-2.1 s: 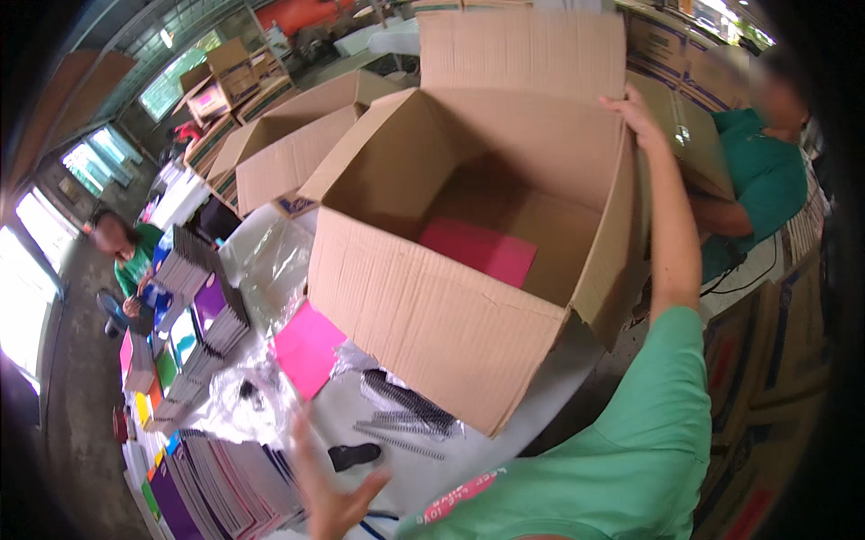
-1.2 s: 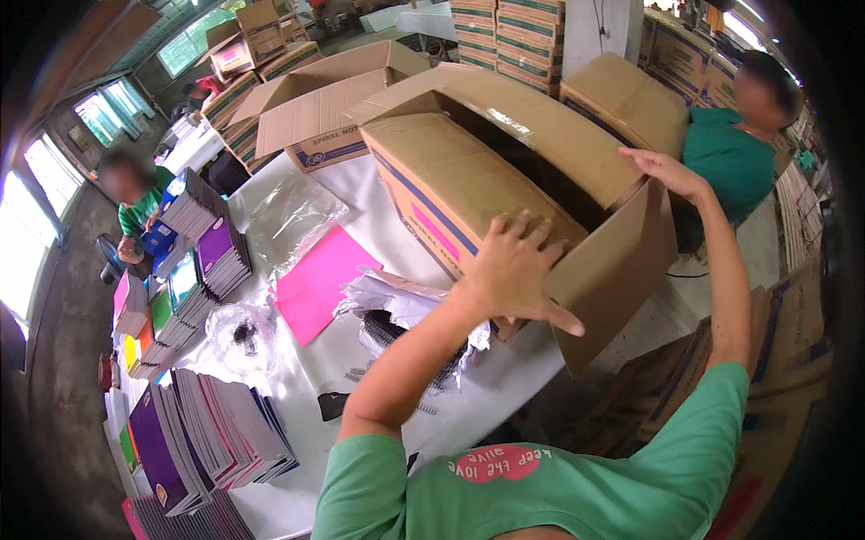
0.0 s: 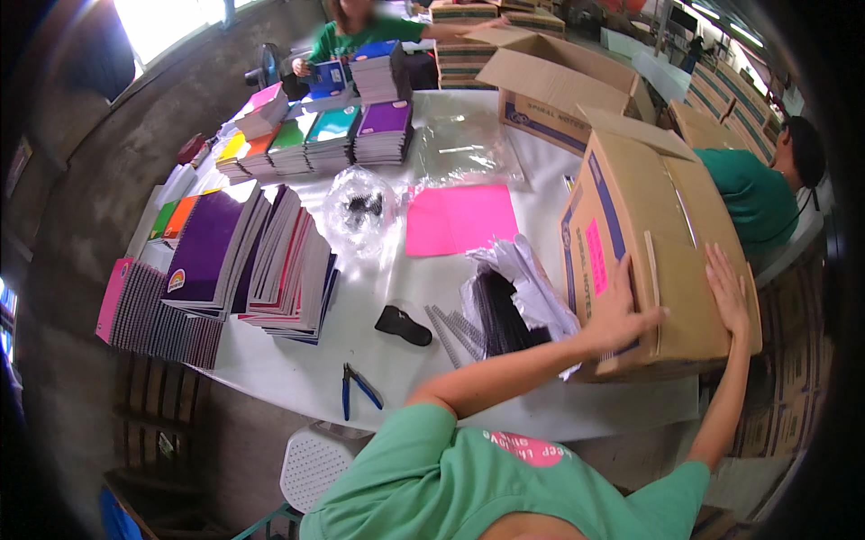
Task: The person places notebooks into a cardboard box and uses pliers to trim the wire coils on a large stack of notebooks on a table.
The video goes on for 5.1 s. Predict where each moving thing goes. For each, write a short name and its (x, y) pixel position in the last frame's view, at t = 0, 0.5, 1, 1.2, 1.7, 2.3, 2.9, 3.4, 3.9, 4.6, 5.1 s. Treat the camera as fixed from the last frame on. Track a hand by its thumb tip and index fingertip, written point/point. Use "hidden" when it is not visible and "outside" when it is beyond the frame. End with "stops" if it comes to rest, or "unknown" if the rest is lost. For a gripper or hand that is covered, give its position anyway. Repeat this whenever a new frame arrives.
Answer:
left hand: (658, 319)/(622, 255) (529, 447)/(571, 388) (203, 458)/(225, 422) (177, 469)/(164, 412) (195, 490)/(197, 418) (220, 459)/(235, 391) (175, 405)/(181, 391) (269, 388)/(275, 387) (276, 372)/(281, 368) (288, 436)/(291, 427) (194, 389)/(188, 383)
right hand: (709, 270)/(708, 249) (721, 271)/(731, 233) (386, 466)/(333, 423) (313, 458)/(287, 434) (332, 411)/(306, 399) (326, 422)/(308, 401) (344, 415)/(337, 406) (330, 412)/(314, 397) (322, 418)/(312, 399) (255, 390)/(241, 374) (238, 356)/(227, 338)

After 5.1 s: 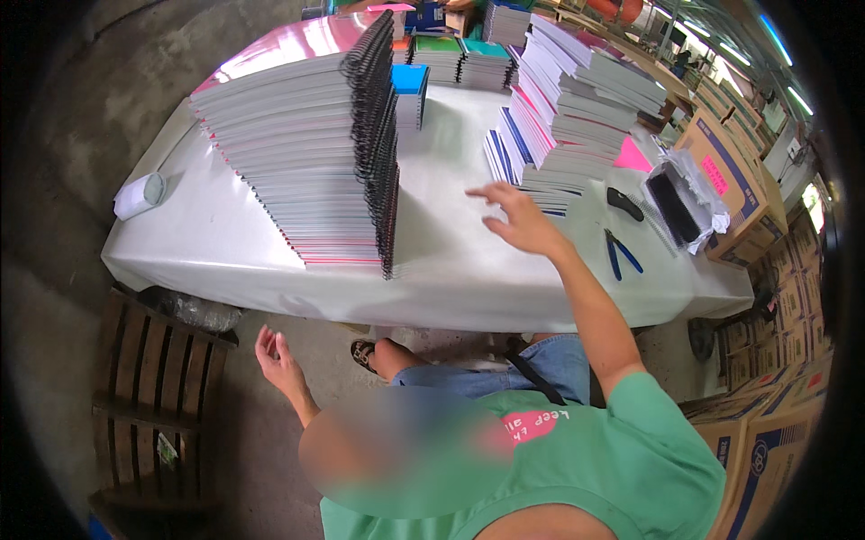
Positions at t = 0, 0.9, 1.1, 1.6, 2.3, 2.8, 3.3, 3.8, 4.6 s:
stack of spiral notebooks with pink top cover: (314, 135) (304, 139) (293, 142) (310, 146) (296, 199) (309, 227) stops
blue-handled pliers: (618, 251) (618, 251) (618, 251) (618, 251) (618, 251) (611, 239) (609, 238) (378, 302) (346, 308)
left hand: (282, 337)/(266, 329) (323, 273)/(299, 253) (318, 277)/(299, 262) (297, 293)/(285, 287) (258, 250)/(252, 240) (325, 288)/(303, 290) (317, 295)/(309, 295) (315, 298)/(313, 293) (307, 300)/(312, 299)
right hand: (489, 220)/(473, 192) (428, 216)/(426, 152) (404, 220)/(386, 166) (399, 207)/(387, 185) (415, 260)/(420, 204) (598, 246)/(621, 227) (596, 243)/(603, 228) (398, 317)/(388, 289) (364, 320)/(364, 296)

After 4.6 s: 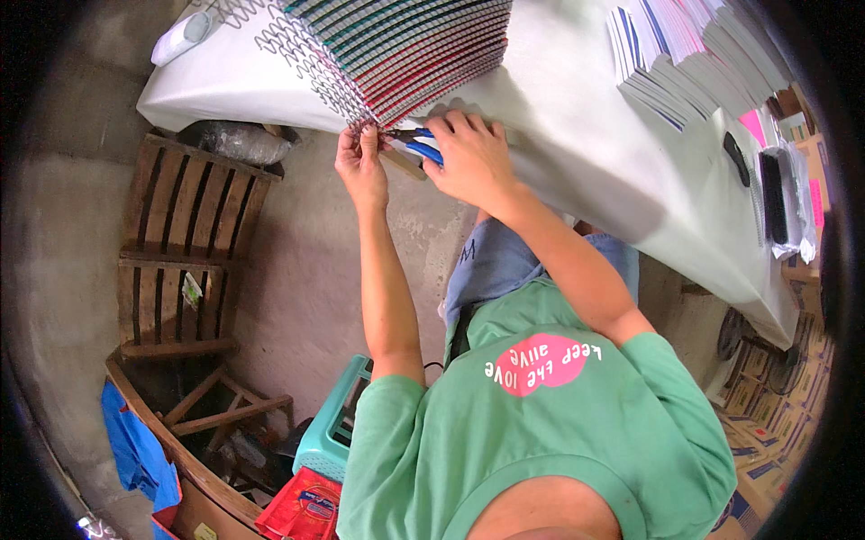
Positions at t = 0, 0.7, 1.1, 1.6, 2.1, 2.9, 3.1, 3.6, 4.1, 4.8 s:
bunch of black wire coil offcuts: hidden hidden hidden hidden hidden (377, 163) (359, 165) (358, 158) (358, 149) (359, 159)
left hand: (367, 125)/(374, 125) (362, 125)/(367, 128) (362, 129)/(369, 128) (361, 134)/(369, 133) (371, 130)/(369, 123) (350, 149)/(356, 138) (341, 157)/(348, 147) (348, 125)/(357, 112) (357, 123)/(361, 114) (336, 141)/(341, 124)
right hand: (432, 159)/(439, 131) (431, 150)/(431, 130) (440, 152)/(437, 125) (427, 149)/(424, 127) (439, 147)/(433, 112) (440, 143)/(422, 119) (440, 143)/(430, 113) (433, 146)/(425, 111) (448, 147)/(436, 115) (433, 143)/(423, 109)

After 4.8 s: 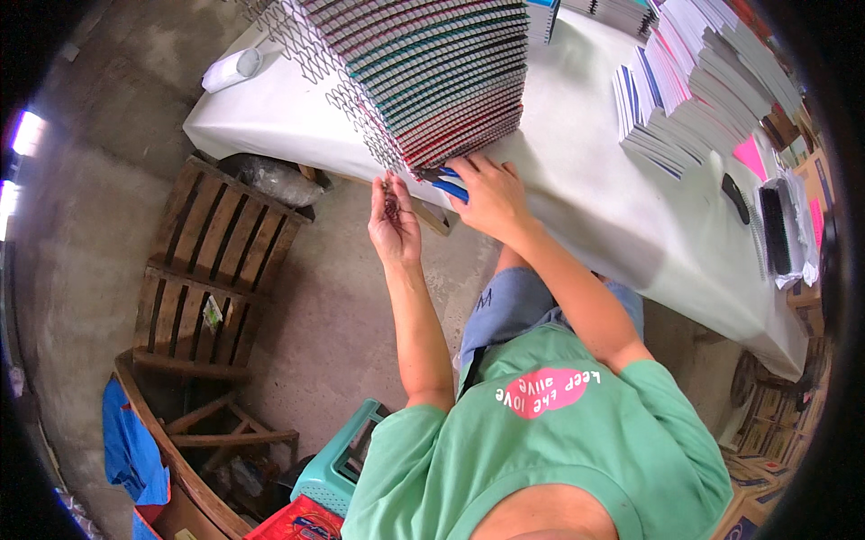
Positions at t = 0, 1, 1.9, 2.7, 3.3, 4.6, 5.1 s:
blue-handled pliers: (443, 181) (434, 170) (431, 167) (418, 164) (418, 164) (426, 156) (427, 159)
bunch of black wire coil offcuts: (392, 207) (382, 187) (383, 183) (378, 169) (383, 170) (361, 171) (361, 172)
left hand: (373, 189)/(379, 174) (383, 168)/(386, 160) (359, 164)/(377, 155) (374, 161)/(373, 151) (372, 159)/(375, 151) (375, 150)/(370, 141) (379, 149)/(367, 139)
right hand: (457, 197)/(450, 167) (450, 184)/(443, 149) (443, 185)/(442, 147) (435, 177)/(435, 153) (437, 190)/(433, 164) (439, 176)/(438, 141) (439, 179)/(439, 146)

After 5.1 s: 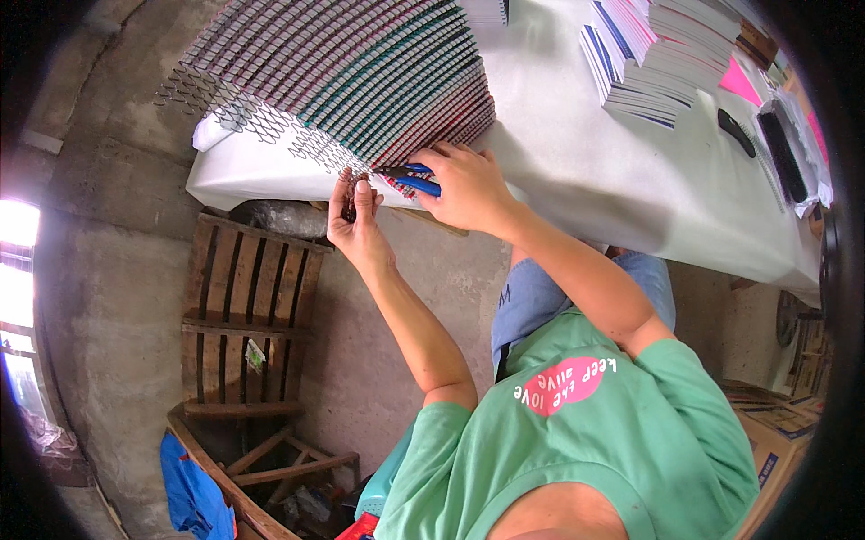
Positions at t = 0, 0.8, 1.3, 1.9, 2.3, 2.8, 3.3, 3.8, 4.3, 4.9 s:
blue-handled pliers: (409, 177) (405, 173) (415, 166) (407, 167) (399, 163) (410, 157) (392, 163) (396, 155) (387, 158) (386, 147)
bunch of black wire coil offcuts: (350, 205) (349, 207) (347, 213) (343, 204) (339, 205) (333, 207) (331, 196) (328, 192) (326, 191) (317, 188)
left hand: (360, 180)/(349, 171) (359, 180)/(356, 176) (349, 192)/(340, 177) (345, 178)/(344, 174) (349, 175)/(344, 166) (340, 177)/(334, 167) (343, 165)/(341, 159) (341, 165)/(335, 154) (336, 166)/(336, 158) (330, 161)/(324, 151)
right hand: (426, 193)/(418, 162) (421, 187)/(411, 152) (431, 179)/(413, 144) (428, 182)/(409, 156) (414, 172)/(404, 142) (423, 166)/(406, 134) (417, 174)/(397, 143) (417, 168)/(399, 130) (411, 170)/(394, 137) (410, 159)/(390, 120)

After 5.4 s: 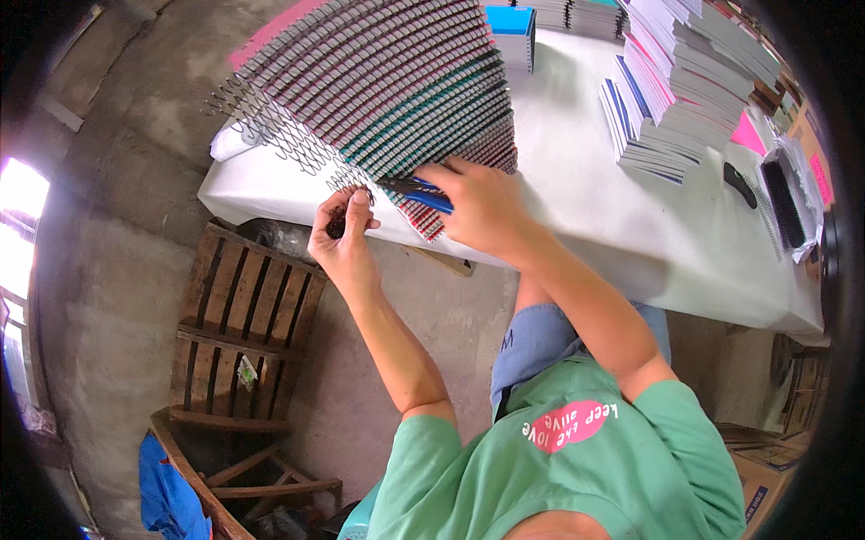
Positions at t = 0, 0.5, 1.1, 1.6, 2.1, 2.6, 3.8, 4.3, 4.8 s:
blue-handled pliers: (419, 192) (413, 183) (414, 173) (411, 177) (395, 175) (407, 161) (379, 162) (607, 215) (763, 259)
bunch of black wire coil offcuts: (339, 221) (341, 214) (335, 214) (330, 211) (321, 207) (324, 203) (331, 191) (400, 281) (731, 158)
left hand: (356, 192)/(348, 184) (360, 184)/(356, 178) (360, 191)/(340, 170) (347, 183)/(344, 176) (342, 182)/(335, 169) (336, 180)/(322, 160) (321, 169)/(324, 168) (392, 257)/(397, 244) (732, 135)/(735, 141)
right hand: (439, 212)/(426, 175) (426, 201)/(418, 164) (432, 191)/(421, 151) (428, 195)/(416, 161) (415, 193)/(408, 157) (427, 181)/(414, 141) (410, 163)/(396, 146) (610, 235)/(615, 195) (759, 263)/(772, 254)

